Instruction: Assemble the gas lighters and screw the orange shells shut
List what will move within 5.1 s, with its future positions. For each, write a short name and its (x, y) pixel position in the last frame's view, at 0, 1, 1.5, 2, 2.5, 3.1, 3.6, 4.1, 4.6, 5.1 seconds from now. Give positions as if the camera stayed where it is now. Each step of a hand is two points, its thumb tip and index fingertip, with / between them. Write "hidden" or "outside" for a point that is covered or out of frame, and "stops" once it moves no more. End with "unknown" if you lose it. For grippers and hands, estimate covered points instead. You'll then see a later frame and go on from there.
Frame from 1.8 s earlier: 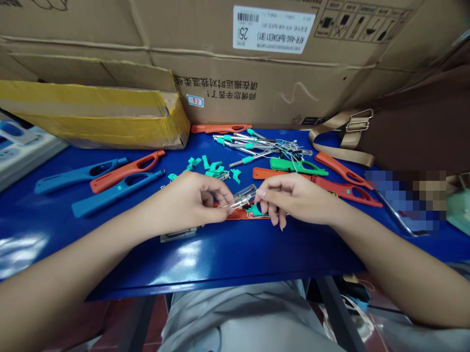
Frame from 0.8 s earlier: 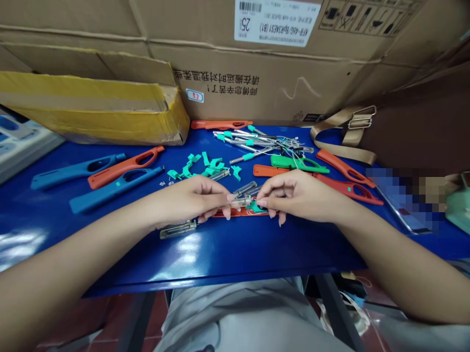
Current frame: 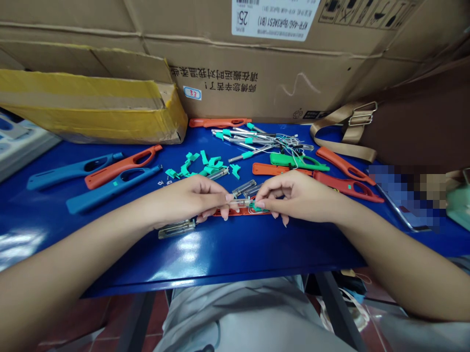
orange lighter body with green trigger and metal nozzle: (250, 211) (250, 211) (250, 211) (250, 211) (250, 211) (247, 208) (241, 208) (250, 207) (258, 205) (259, 207)
clear gas tank: (237, 203) (238, 204) (239, 204) (235, 200) (233, 208) (226, 207) (229, 209) (232, 209) hidden hidden
left hand: (241, 200)/(234, 218) (242, 203)/(233, 219) (241, 203)/(231, 221) (241, 204)/(244, 200) (232, 214)/(240, 212) (221, 213)/(229, 210) (227, 212)/(227, 212) (228, 207)/(230, 201) (240, 216)/(253, 208) (242, 216)/(255, 209)
right hand: (256, 209)/(257, 210) (254, 205)/(255, 211) (253, 206)/(254, 210) (252, 204)/(253, 207) (249, 205)/(252, 211) (255, 196)/(250, 201) (243, 207)/(242, 204) (262, 175)/(265, 182) (293, 210)/(283, 209) (288, 210)/(284, 213)

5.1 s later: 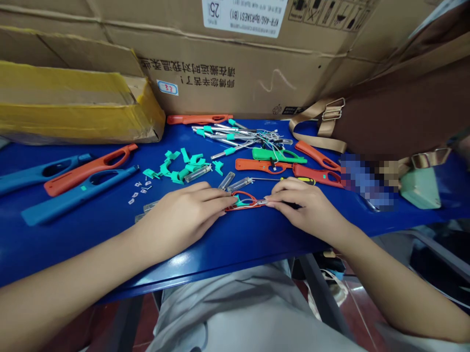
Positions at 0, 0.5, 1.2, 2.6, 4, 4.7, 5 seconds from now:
left hand: (225, 211)/(238, 204) (225, 210)/(238, 205) (225, 210)/(236, 208) (219, 219)/(237, 209) (220, 211)/(238, 208) stops
right hand: (270, 202)/(266, 206) (270, 206)/(264, 205) (254, 206)/(255, 208) (259, 209)/(251, 209) (258, 213)/(243, 209) stops

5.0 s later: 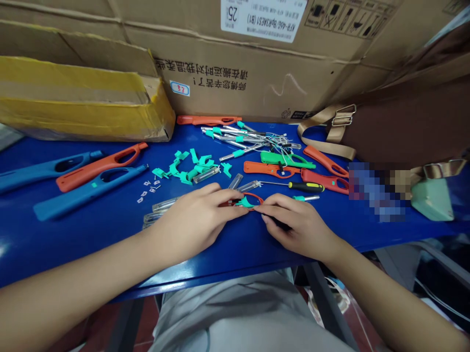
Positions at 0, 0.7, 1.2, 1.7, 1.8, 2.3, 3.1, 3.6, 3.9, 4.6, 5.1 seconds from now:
orange lighter body with green trigger and metal nozzle: (247, 201) (247, 202) (247, 204) (246, 204) (246, 204) (246, 205) (241, 209) stops
orange lighter cover shell: (270, 169) (270, 169) (270, 169) (270, 169) (270, 169) (270, 169) (270, 165) (247, 189) (239, 194) (238, 202) (238, 203)
left hand: (229, 213)/(249, 210) (230, 212)/(251, 213) (231, 210)/(238, 206) (228, 209)/(234, 205) (228, 208)/(235, 205) (230, 207)/(234, 202) (221, 186)/(231, 174) (225, 195)/(234, 178) (221, 210)/(223, 196) (215, 215)/(217, 204) (212, 215)/(216, 206)
right hand: (266, 219)/(252, 212) (268, 218)/(252, 214) (277, 200)/(273, 199) (269, 203)/(269, 207) (270, 203)/(269, 208) (288, 180)/(279, 177) (282, 152)/(286, 160) (247, 171)/(261, 183) (245, 187)/(249, 185) (250, 213)/(241, 197) (248, 215)/(241, 198)

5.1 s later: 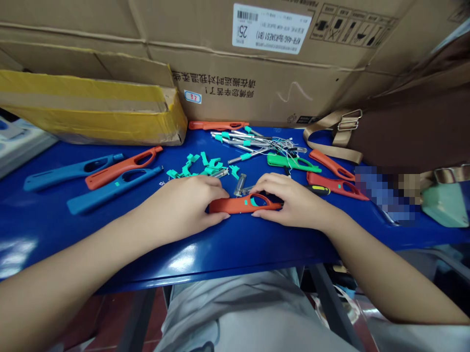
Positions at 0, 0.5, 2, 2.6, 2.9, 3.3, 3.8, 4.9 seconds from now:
orange lighter body with green trigger and metal nozzle: (247, 208) (246, 209) (258, 200) (248, 176) (244, 188) (244, 194) (244, 171) (255, 206)
orange lighter cover shell: (245, 203) (245, 205) (256, 196) (246, 170) (242, 183) (242, 191) (241, 168) (252, 203)
left hand: (222, 213)/(225, 205) (222, 214)/(225, 205) (238, 206)/(230, 208) (240, 175)/(241, 169) (240, 196)/(246, 182) (244, 203)/(253, 191) (229, 176)/(232, 165) (244, 209)/(240, 207)
right hand: (255, 215)/(249, 198) (254, 216)/(250, 200) (282, 203)/(286, 202) (269, 176)/(251, 167) (259, 194)/(246, 184) (253, 199)/(243, 193) (265, 187)/(259, 185) (254, 218)/(257, 206)

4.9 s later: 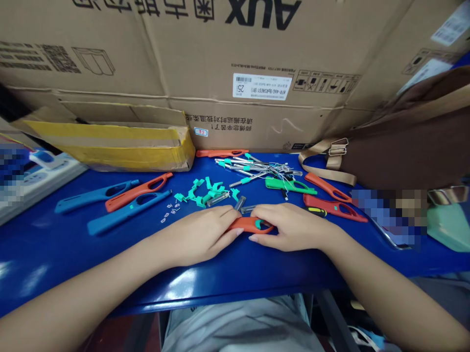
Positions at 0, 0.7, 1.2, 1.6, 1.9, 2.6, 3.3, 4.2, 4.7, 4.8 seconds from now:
black and yellow screwdriver: (308, 208) (297, 208) (305, 186) (277, 188) (267, 187) (199, 207) (246, 189) (255, 188) stops
left hand: (243, 231)/(240, 228) (235, 235)/(237, 227) (228, 235)/(234, 227) (229, 229)/(227, 219) (204, 192)/(202, 194) (182, 199)/(187, 200) (219, 212)/(222, 192) (231, 221)/(232, 221) stops
right hand: (252, 240)/(256, 228) (304, 205)/(306, 199) (303, 196)/(305, 194) (279, 195)/(277, 191) (273, 190)/(266, 185) (213, 208)/(209, 204) (257, 168)/(263, 174) (266, 164)/(272, 176) stops

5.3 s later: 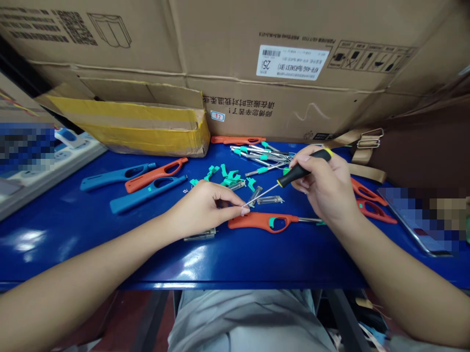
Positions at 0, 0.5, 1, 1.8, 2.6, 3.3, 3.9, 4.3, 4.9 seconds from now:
black and yellow screwdriver: (286, 179) (277, 177) (274, 171) (259, 189) (258, 187) (251, 192) stops
left hand: (250, 212)/(251, 213) (248, 212)/(250, 214) (237, 230)/(241, 214) (247, 232)/(246, 222) (248, 231)/(252, 222) (248, 232)/(249, 222) stops
right hand: (292, 153)/(297, 166) (273, 163)/(272, 161) (262, 139)/(279, 149) (246, 175)/(260, 184) (243, 184)/(248, 166) (256, 195)/(229, 159) (254, 201)/(237, 172) (261, 184)/(243, 157) (249, 205)/(237, 165)

